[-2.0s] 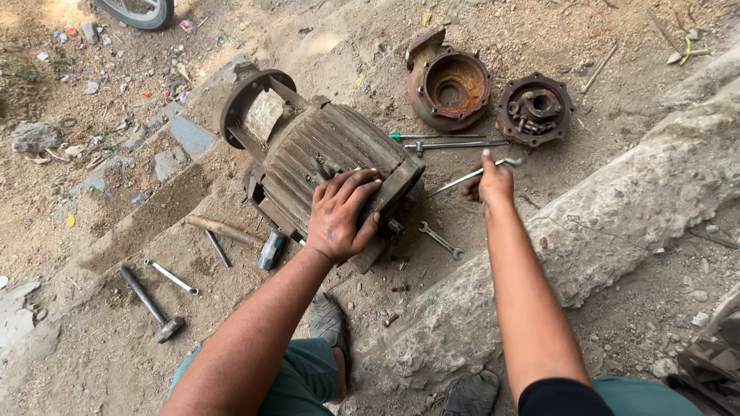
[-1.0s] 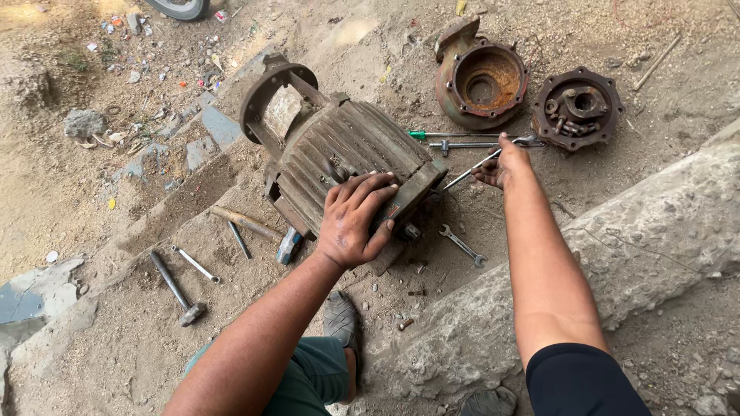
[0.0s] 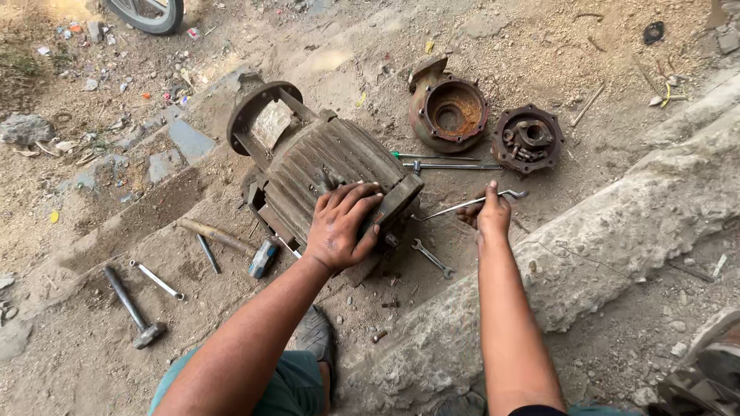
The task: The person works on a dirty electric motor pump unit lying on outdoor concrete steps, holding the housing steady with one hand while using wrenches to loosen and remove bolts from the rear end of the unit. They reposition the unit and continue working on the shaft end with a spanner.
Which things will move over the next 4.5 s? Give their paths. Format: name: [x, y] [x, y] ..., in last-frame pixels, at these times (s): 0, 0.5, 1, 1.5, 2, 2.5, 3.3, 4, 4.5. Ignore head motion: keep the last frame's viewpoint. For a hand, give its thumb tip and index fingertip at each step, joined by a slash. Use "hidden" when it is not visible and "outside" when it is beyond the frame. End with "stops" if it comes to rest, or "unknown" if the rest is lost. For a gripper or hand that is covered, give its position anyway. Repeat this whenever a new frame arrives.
long silver offset ring spanner: [471, 203] [457, 188] [450, 197] [437, 180] [460, 203] [450, 196] [444, 202] [439, 207] [443, 199]
right hand: [495, 177]/[479, 192] [477, 158]/[463, 175] [468, 173]/[456, 183] [443, 160]/[439, 176] [485, 187]/[469, 197] [469, 174]/[457, 183] [461, 184]/[453, 191] [442, 194]/[435, 198] [449, 186]/[441, 188]

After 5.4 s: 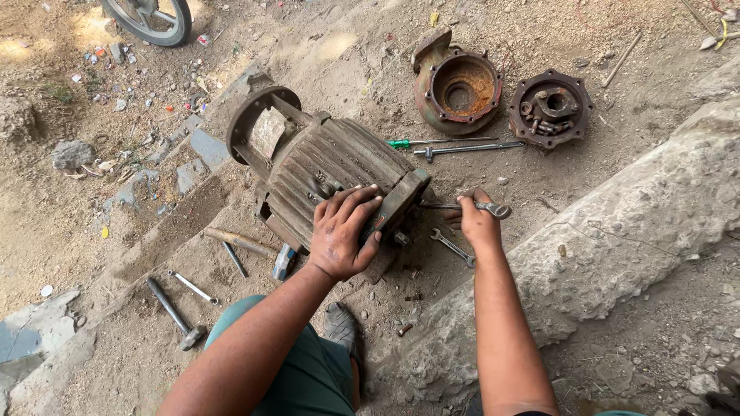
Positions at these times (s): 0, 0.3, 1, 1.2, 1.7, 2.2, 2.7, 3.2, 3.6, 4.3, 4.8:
long silver offset ring spanner: [460, 207] [456, 206] [458, 164] [457, 169] [451, 168] [405, 237] [411, 232] [432, 230] [479, 175] [464, 163] [410, 237]
right hand: [463, 196]/[459, 198] [459, 195]/[455, 197] [450, 158]/[446, 173] [448, 155]/[447, 170] [466, 153]/[462, 158] [397, 259]/[401, 235] [404, 245]/[410, 228] [428, 233]/[432, 231] [504, 154]/[491, 162] [479, 133]/[473, 143] [385, 260]/[396, 241]

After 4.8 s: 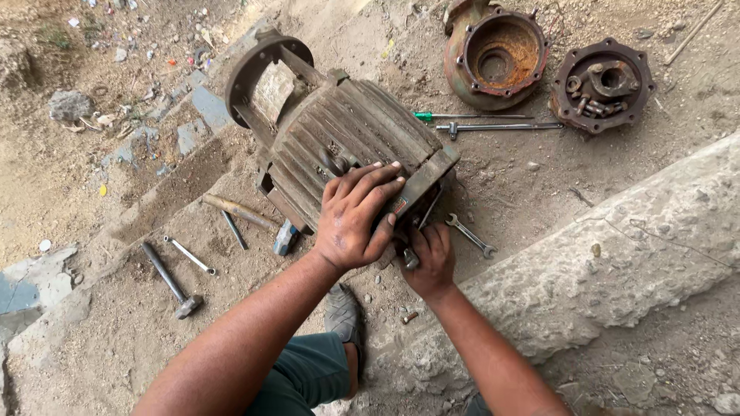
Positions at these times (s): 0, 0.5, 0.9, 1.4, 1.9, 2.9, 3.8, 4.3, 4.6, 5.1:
long silver offset ring spanner: [423, 223] [453, 203] [503, 162] [495, 142] [449, 222] [496, 138] [504, 161] [500, 153] [497, 162] [489, 152]
right hand: [394, 246]/[408, 226] [445, 204]/[452, 205] [533, 137]/[519, 148] [514, 108]/[504, 122] [440, 225]/[452, 222] [517, 100]/[505, 117] [526, 137]/[511, 150] [528, 122]/[515, 135] [525, 133]/[513, 145] [518, 118]/[503, 132]

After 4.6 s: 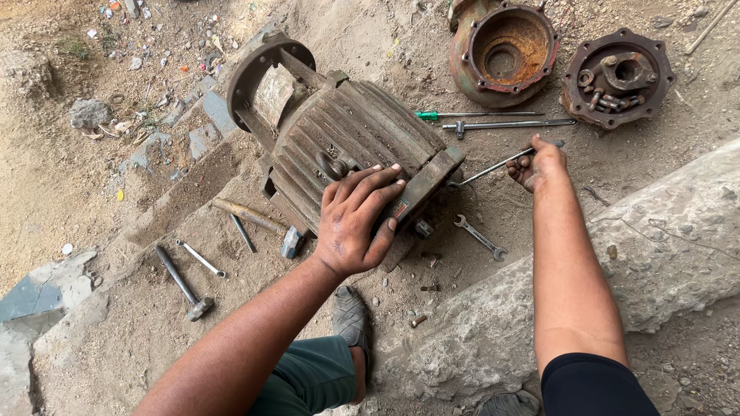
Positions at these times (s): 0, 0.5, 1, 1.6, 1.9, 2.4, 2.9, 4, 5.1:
long silver offset ring spanner: [508, 161] [498, 151] [427, 226] [437, 219] [432, 222] [458, 222] [518, 229] [496, 151] [438, 239]
right hand: [536, 130]/[524, 143] [528, 115]/[513, 130] [412, 256]/[411, 238] [433, 232]/[437, 207] [429, 241]/[425, 221] [461, 215]/[470, 210] [507, 226]/[510, 222] [504, 132]/[495, 139] [426, 254]/[425, 245]

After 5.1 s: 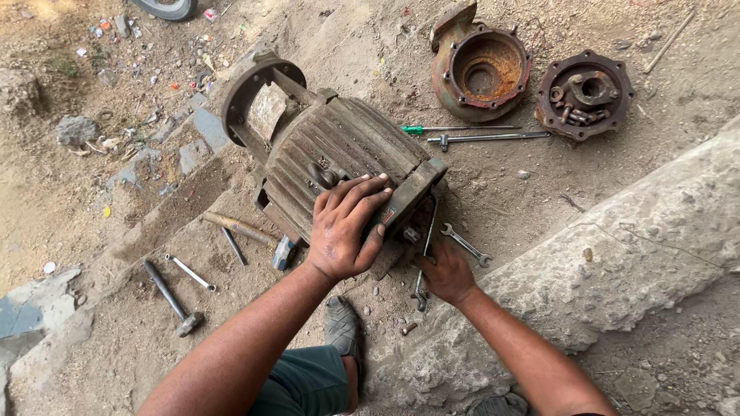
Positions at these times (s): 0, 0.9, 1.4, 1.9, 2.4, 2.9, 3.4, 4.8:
long silver offset ring spanner: [427, 247] [497, 178] [489, 158] [482, 165] [483, 152] [424, 234] [501, 204] [421, 236]
right hand: [415, 262]/[414, 253] [503, 165]/[495, 172] [492, 141]/[485, 151] [489, 146]/[479, 154] [476, 137]/[472, 152] [421, 247]/[422, 227] [503, 182]/[489, 198] [408, 258]/[414, 236]

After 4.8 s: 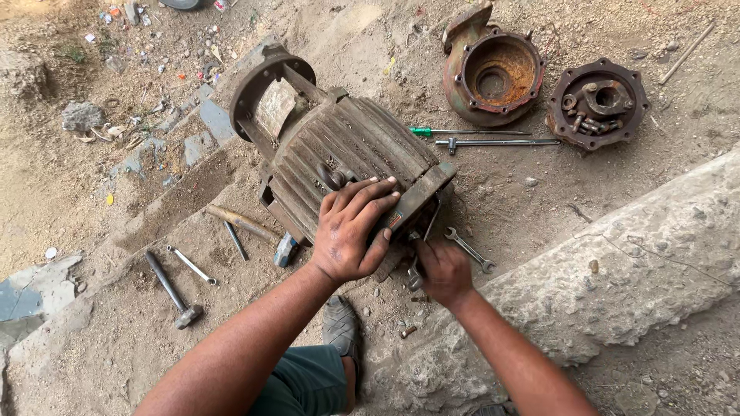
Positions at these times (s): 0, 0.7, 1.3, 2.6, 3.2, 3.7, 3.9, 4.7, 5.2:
long silver offset ring spanner: [424, 239] [425, 224] [457, 228] [440, 212] [435, 224] [438, 224] [438, 227] [436, 226] [442, 215]
right hand: [409, 261]/[417, 239] [411, 229]/[421, 218] [463, 186]/[460, 194] [437, 190]/[440, 198] [433, 194]/[434, 197] [436, 191]/[438, 193] stops

